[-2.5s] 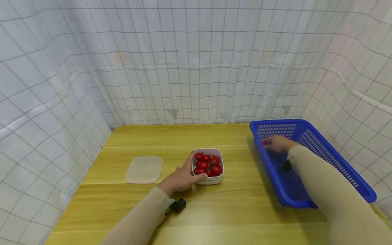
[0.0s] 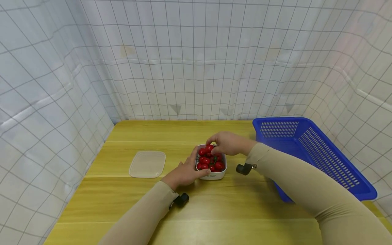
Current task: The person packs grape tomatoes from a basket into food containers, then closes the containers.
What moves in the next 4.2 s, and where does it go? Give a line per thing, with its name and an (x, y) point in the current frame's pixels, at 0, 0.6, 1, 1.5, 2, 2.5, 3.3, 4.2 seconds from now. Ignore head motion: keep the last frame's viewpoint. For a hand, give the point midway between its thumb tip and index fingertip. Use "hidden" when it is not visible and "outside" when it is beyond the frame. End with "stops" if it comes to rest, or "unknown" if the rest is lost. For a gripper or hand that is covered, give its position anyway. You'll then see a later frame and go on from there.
right hand: (202, 150) (202, 150) (202, 145) (206, 141) (212, 137) (217, 138) (186, 147) (151, 161)

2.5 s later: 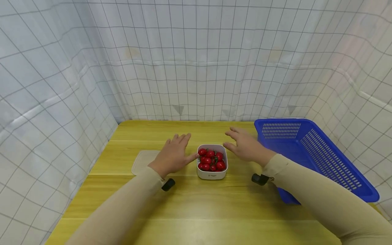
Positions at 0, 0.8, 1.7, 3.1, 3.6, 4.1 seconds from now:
left hand: (189, 144) (163, 149) (135, 159) (134, 164) stops
right hand: (218, 139) (188, 147) (153, 160) (156, 163) stops

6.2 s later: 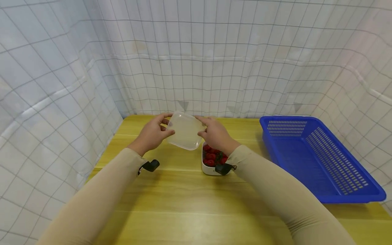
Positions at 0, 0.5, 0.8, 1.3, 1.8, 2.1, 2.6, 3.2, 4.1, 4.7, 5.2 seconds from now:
translucent square plastic lid: (184, 131) (195, 129) (199, 131) (207, 132) (213, 129) (215, 128) (216, 128) (217, 131) (218, 137) (218, 143) (218, 147)
left hand: (168, 123) (179, 117) (188, 118) (196, 118) (196, 118) (198, 119) (200, 121) (201, 125) (202, 136) (202, 145) (202, 153)
right hand: (189, 125) (199, 120) (204, 118) (210, 117) (218, 115) (220, 116) (222, 119) (224, 124) (225, 136) (225, 146) (225, 153)

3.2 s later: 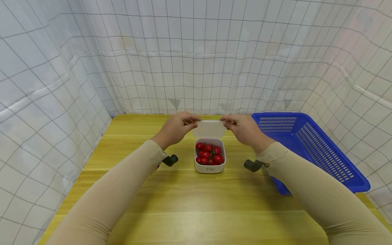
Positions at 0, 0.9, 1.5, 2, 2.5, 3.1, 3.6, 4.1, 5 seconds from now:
translucent square plastic lid: (209, 129) (210, 135) (210, 141) (211, 145) (210, 147) (210, 149) stops
left hand: (193, 123) (194, 134) (194, 144) (195, 151) (194, 156) (194, 161) (193, 162) (194, 154) (192, 154)
right hand: (216, 122) (217, 134) (217, 145) (217, 151) (216, 157) (216, 161) (215, 161) (214, 153) (215, 155)

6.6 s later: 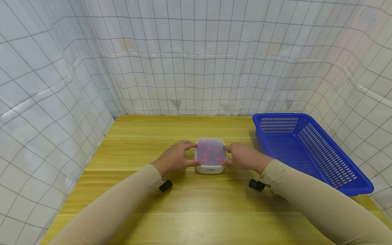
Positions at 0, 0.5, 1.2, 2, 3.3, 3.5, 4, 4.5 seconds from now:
right hand: (216, 155) (215, 159) (215, 157) (213, 153) (208, 151) (209, 151) (213, 152) (212, 153)

